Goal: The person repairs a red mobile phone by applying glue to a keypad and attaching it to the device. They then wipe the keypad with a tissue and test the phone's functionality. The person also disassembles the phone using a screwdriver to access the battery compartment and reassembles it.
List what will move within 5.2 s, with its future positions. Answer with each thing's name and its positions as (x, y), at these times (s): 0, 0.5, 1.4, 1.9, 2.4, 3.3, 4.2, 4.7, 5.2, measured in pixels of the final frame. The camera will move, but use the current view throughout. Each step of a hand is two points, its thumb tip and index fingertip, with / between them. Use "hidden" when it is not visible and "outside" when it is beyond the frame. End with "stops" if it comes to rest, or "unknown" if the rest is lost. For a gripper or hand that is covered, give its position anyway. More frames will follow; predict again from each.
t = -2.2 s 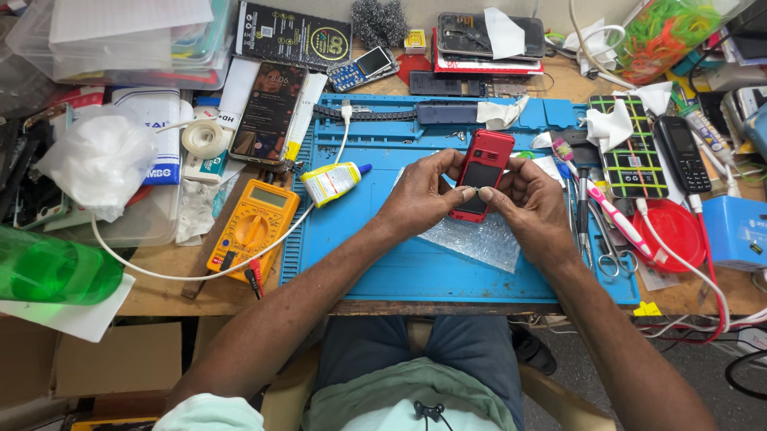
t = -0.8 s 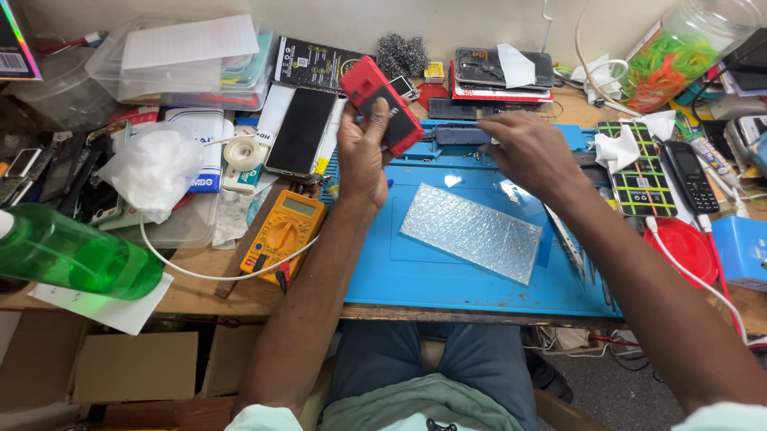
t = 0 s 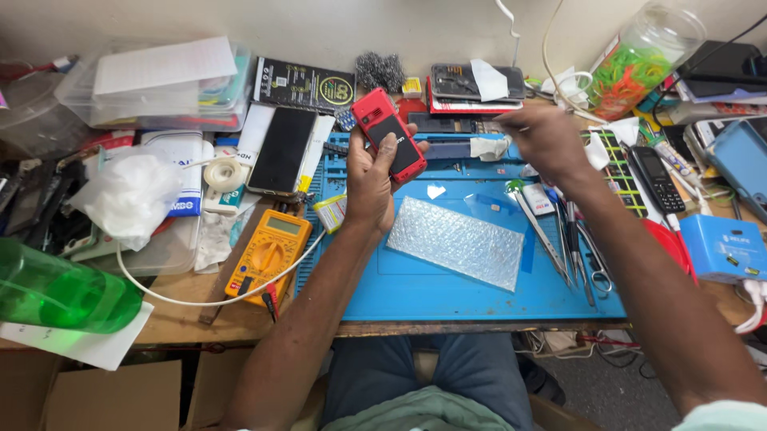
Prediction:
red keypad mobile phone: (388, 135) (368, 138) (395, 124) (404, 136) (401, 140) (446, 167) (436, 162) (423, 146) (449, 166)
black phone back cover: (442, 123) (426, 131) (397, 144) (406, 145) (407, 141) (446, 169) (436, 165) (423, 146) (431, 155)
left hand: (389, 133)/(383, 112) (347, 124)/(358, 110) (379, 134)/(394, 116) (411, 146)/(400, 119) (369, 136)/(409, 125) (442, 171)/(452, 153) (434, 162)/(437, 154) (419, 153)/(428, 156) (441, 183)/(440, 147)
right hand: (503, 127)/(498, 120) (431, 123)/(396, 108) (434, 156)/(438, 150) (429, 162)/(430, 158) (412, 185)/(427, 144) (462, 132)/(458, 118) (451, 169)/(444, 156) (443, 187)/(441, 137) (453, 180)/(454, 150)

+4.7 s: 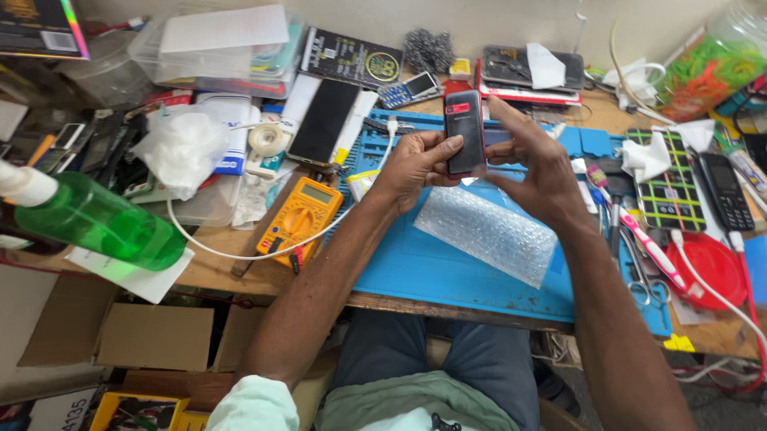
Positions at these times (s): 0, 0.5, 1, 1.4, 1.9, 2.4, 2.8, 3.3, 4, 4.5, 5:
red keypad mobile phone: (464, 133) (488, 155) (482, 145) (486, 150) (485, 148) (486, 151) (483, 142) (472, 153) (466, 169) (467, 163) (465, 141)
black phone back cover: (464, 133) (471, 142) (479, 152) (482, 154) (485, 156) (485, 160) (482, 157) (473, 158) (464, 172) (466, 165) hidden
left hand: (458, 140)/(467, 145) (478, 170)/(481, 133) (464, 146)/(480, 124) (465, 142)/(471, 132) (463, 147)/(456, 112) (475, 161)/(475, 141) (453, 138)/(465, 129) (467, 150)/(466, 145) (473, 155)/(474, 158) (479, 166)/(477, 151) (449, 143)/(442, 113)
right hand: (479, 176)/(483, 123) (491, 169)/(496, 138) (496, 164)/(505, 135) (485, 165)/(496, 139) (491, 166)/(511, 125) (486, 165)/(497, 140) (509, 155)/(510, 128) (511, 144)/(502, 121) (498, 149)/(480, 141) (483, 154)/(480, 134) (476, 159)/(470, 135)

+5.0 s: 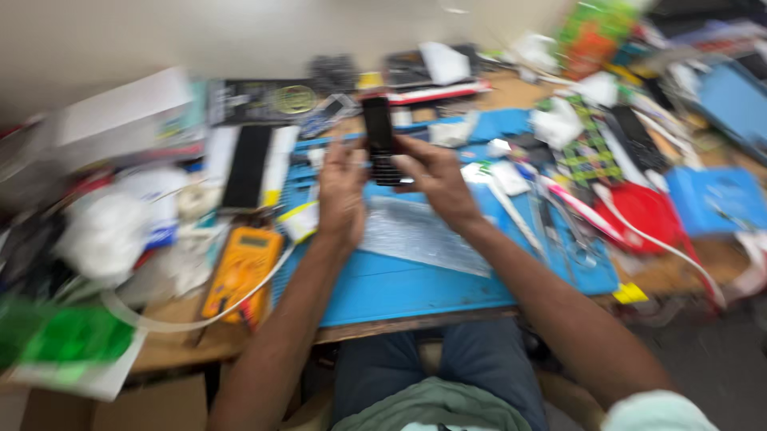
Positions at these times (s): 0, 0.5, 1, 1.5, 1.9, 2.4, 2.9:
red keypad mobile phone: (381, 141) (388, 139) (435, 85) (463, 88) (477, 96) (417, 146) (434, 174)
left hand: (364, 148)/(353, 119) (376, 154)/(370, 122) (407, 161)/(385, 130) (488, 253)/(488, 224) (491, 282)/(490, 257) (399, 154)/(407, 137) (417, 178)/(424, 157)
right hand: (394, 158)/(384, 134) (406, 162)/(393, 141) (448, 119)/(432, 103) (471, 121)/(455, 106) (483, 122)/(476, 102) (428, 166)/(425, 130) (450, 141)/(439, 145)

